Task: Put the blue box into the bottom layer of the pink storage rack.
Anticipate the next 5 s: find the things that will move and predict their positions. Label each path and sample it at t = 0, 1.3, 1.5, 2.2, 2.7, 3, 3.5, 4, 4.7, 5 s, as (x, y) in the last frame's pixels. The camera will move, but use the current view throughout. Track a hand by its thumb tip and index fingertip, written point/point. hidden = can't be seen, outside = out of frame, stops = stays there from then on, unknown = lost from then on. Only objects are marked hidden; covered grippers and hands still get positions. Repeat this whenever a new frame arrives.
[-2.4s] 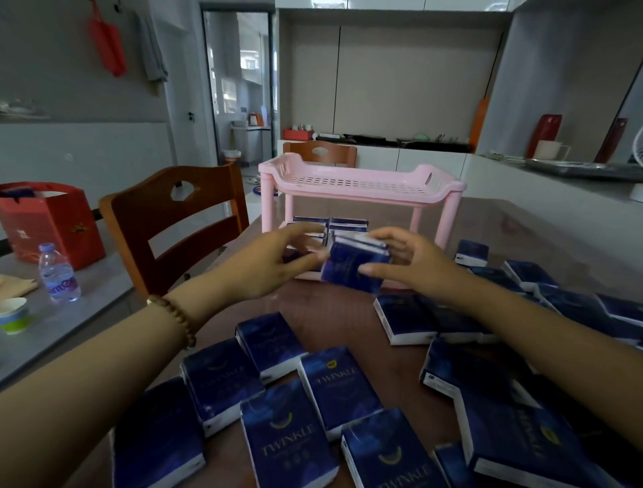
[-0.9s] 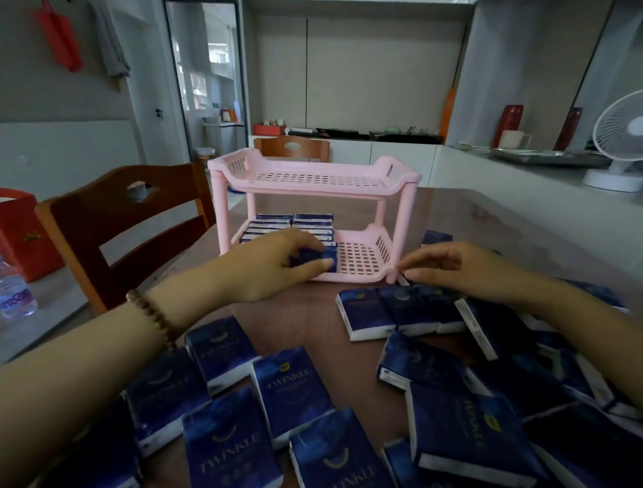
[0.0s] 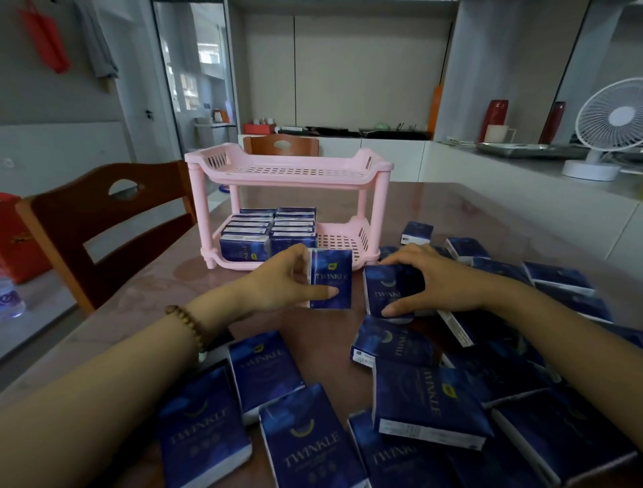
blue tissue pack: (330, 279) (310, 229) (309, 215) (336, 201) (336, 215) stops
blue tissue pack: (389, 292) (318, 252) (316, 239) (338, 215) (336, 230) stops
blue tissue pack: (392, 344) (392, 344) (392, 344) (392, 344) (392, 344) (392, 344) (392, 344) (392, 344) (384, 337) (345, 295)
blue tissue pack: (415, 289) (415, 289) (415, 289) (415, 289) (415, 289) (415, 289) (415, 289) (415, 289) (463, 319) (446, 311)
left hand: (332, 292)/(322, 269) (318, 252)/(313, 235) (317, 232)/(312, 217) (341, 208)/(341, 191) (335, 225)/(333, 209) (332, 225)/(331, 209) (335, 218)/(329, 200) (341, 250)/(340, 223) (390, 349)/(383, 331) (343, 307)/(338, 286)
right hand: (384, 309)/(372, 264) (369, 218)/(373, 195) (381, 237)/(368, 213) (363, 267)/(356, 224) (359, 272)/(351, 227) (358, 275)/(349, 227) (359, 275)/(351, 228) (368, 265)/(354, 234) (451, 324)/(435, 288) (430, 303)/(413, 261)

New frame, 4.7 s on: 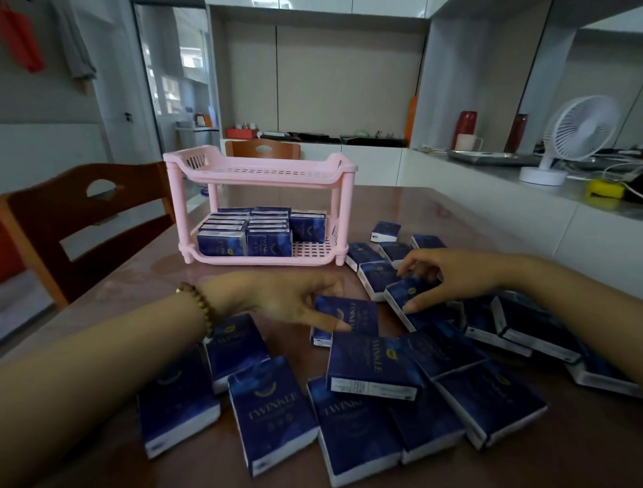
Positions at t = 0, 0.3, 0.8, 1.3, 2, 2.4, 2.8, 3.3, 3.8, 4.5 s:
blue tissue pack: (346, 319) (314, 285) (307, 277) (307, 274) (303, 203) (312, 201) (310, 221) stops
blue tissue pack: (413, 301) (396, 292) (326, 294) (314, 294) (309, 215) (318, 214) (312, 237) stops
left hand: (349, 328)/(344, 313) (310, 294)/(308, 277) (316, 277)/(325, 273) (310, 290)/(316, 277) (301, 209)/(306, 201) (314, 207)/(318, 194) (308, 234)/(308, 220) (306, 235)/(307, 212) (302, 232)/(298, 209) (331, 352)/(336, 331)
right hand: (404, 306)/(394, 277) (386, 288)/(372, 251) (331, 298)/(325, 255) (322, 300)/(319, 269) (330, 287)/(332, 233) (330, 286)/(335, 231) (329, 288)/(334, 234) (330, 288)/(333, 236) (331, 280)/(330, 239) (389, 377)/(353, 347)

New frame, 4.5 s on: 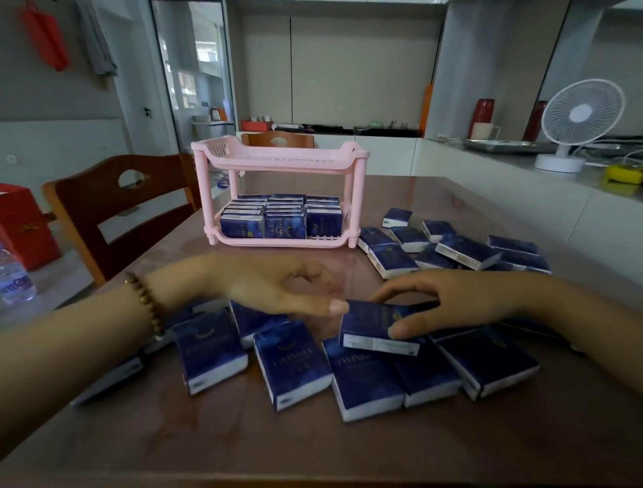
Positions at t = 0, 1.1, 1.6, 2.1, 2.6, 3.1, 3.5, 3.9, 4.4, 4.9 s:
blue tissue pack: (380, 326) (351, 271) (345, 276) (333, 278) (317, 210) (328, 219) (327, 223) stops
blue tissue pack: (364, 380) (312, 262) (327, 254) (329, 254) (306, 189) (325, 201) (321, 208) stops
left hand: (342, 309)/(347, 299) (324, 244)/(318, 238) (335, 277)/(329, 249) (323, 277)/(330, 256) (306, 207)/(300, 195) (322, 217)/(319, 205) (320, 226)/(318, 207) (319, 228)/(317, 209) (318, 227)/(315, 206) (315, 201)/(311, 194)
right hand: (393, 333)/(363, 312) (359, 271)/(362, 258) (346, 285)/(342, 244) (342, 280)/(341, 255) (348, 249)/(345, 206) (344, 249)/(345, 212) (352, 234)/(366, 190) (332, 217)/(335, 204) (331, 226)/(339, 209) (327, 227)/(325, 209)

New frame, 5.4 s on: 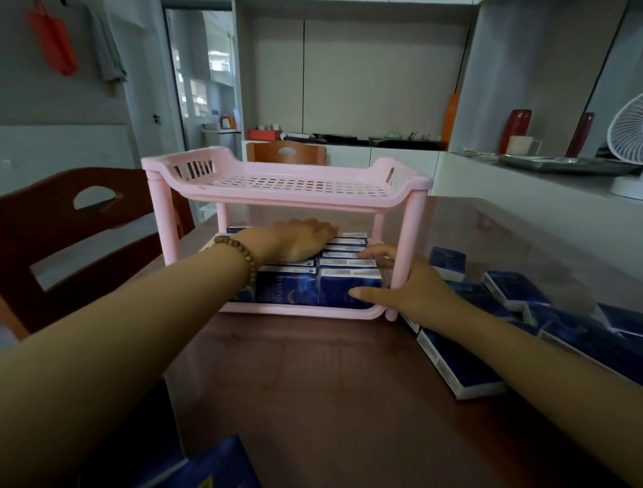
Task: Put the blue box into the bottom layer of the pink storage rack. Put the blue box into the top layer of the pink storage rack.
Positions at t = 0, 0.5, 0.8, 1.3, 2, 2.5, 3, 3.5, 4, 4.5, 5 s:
blue tissue pack: (136, 438) (136, 438) (136, 438) (136, 438) (136, 438) (283, 363) (280, 347) (256, 139) (274, 121) (277, 146) (279, 152)
blue tissue pack: outside outside outside outside outside (246, 395) (239, 399) (149, 118) (219, 115) (237, 148) (234, 145)
blue tissue pack: (216, 468) (216, 468) (216, 468) (216, 468) outside (323, 455) (320, 475) stops
blue tissue pack: outside outside outside outside outside (157, 482) (132, 469) stops
left hand: (338, 225)/(330, 226) (324, 230)/(321, 226) (311, 242)/(309, 228) (285, 248)/(291, 235) outside/(94, 410) (235, 370)/(242, 344) (243, 402)/(225, 351) (168, 94)/(213, 73) (227, 105)/(236, 99) (242, 140)/(255, 134) (244, 145)/(255, 135)
right hand: (353, 290)/(357, 253) (344, 290)/(348, 238) (349, 283)/(346, 245) (376, 300)/(377, 246) outside/(216, 382) (279, 342)/(285, 335) (269, 345)/(279, 313) (257, 120)/(258, 84) (274, 118)/(272, 99) (275, 146)/(276, 128) (276, 155)/(274, 142)

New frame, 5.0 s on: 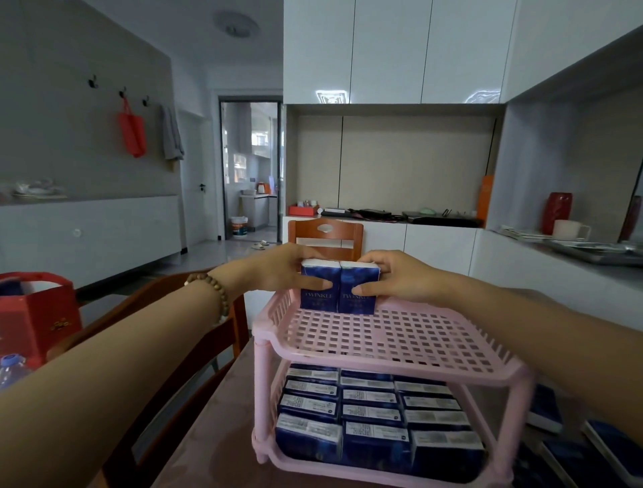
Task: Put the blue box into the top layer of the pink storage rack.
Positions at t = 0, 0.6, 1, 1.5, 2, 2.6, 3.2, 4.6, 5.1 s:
blue tissue pack: outside outside outside outside outside (430, 336) (366, 291) (360, 295) (360, 296)
blue tissue pack: outside outside outside outside outside (312, 311) (312, 294) (318, 293) (319, 293)
left hand: (326, 281)/(334, 270) (326, 263)/(327, 238) outside/(327, 437) outside outside (312, 291)/(309, 281) (315, 283)/(315, 270) (316, 286)/(315, 277) (321, 286)/(315, 254)
right hand: (356, 291)/(350, 273) (358, 267)/(358, 237) outside/(366, 424) outside outside (432, 295)/(424, 269) (365, 276)/(364, 262) (356, 298)/(354, 269) (348, 297)/(351, 262)

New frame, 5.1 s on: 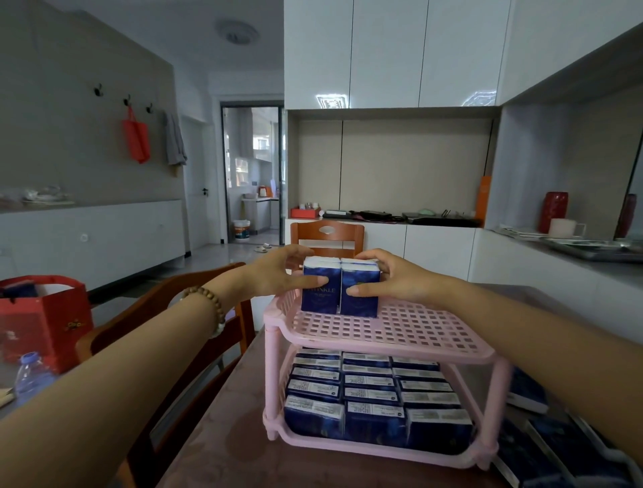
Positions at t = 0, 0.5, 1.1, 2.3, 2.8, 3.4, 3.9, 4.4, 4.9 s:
blue tissue pack: outside outside outside (346, 465) (313, 278) (318, 294) (323, 296) stops
blue tissue pack: outside outside outside outside (402, 288) (362, 298) (362, 300) (366, 303) (366, 303)
left hand: (324, 280)/(317, 252) (340, 281)/(333, 247) outside outside/(363, 467) (308, 263)/(310, 250) (313, 281)/(318, 272) (312, 280)/(313, 256) (349, 307)/(340, 248) outside
right hand: (349, 291)/(351, 259) (378, 281)/(368, 238) outside outside (420, 265)/(415, 246) (369, 280)/(369, 267) (365, 283)/(373, 264) (397, 291)/(392, 248) outside

